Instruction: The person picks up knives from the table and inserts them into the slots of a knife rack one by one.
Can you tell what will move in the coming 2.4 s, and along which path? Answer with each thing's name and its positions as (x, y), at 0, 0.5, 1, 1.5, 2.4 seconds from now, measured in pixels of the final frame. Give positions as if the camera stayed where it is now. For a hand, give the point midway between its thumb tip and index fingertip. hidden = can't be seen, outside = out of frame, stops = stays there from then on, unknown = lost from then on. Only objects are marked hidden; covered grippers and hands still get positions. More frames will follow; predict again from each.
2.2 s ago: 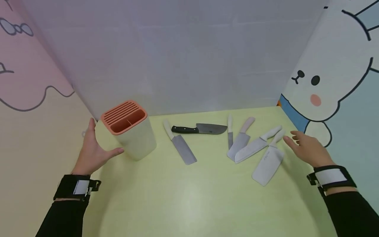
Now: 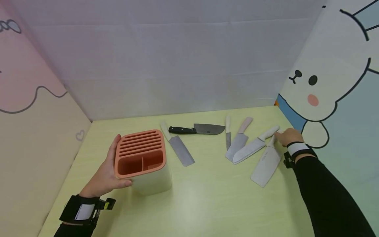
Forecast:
wide cleaver with white handle: (269, 157) (268, 158) (274, 160) (271, 146) (247, 112)
right hand: (279, 139) (276, 141) (280, 141) (284, 125) (272, 90)

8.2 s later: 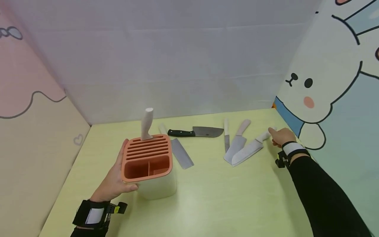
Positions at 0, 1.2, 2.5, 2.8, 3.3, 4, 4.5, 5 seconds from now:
santoku knife with white metal-capped handle: (253, 147) (255, 147) (257, 149) (256, 149) (256, 150) (260, 149) (258, 128) (240, 105)
right hand: (270, 136) (264, 137) (265, 139) (265, 139) (265, 138) (275, 137) (279, 118) (265, 87)

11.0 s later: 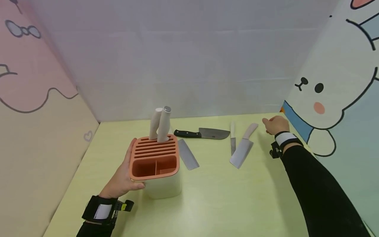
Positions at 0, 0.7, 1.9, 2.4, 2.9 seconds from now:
right hand: (264, 125) (254, 128) (248, 132) (250, 130) (250, 125)

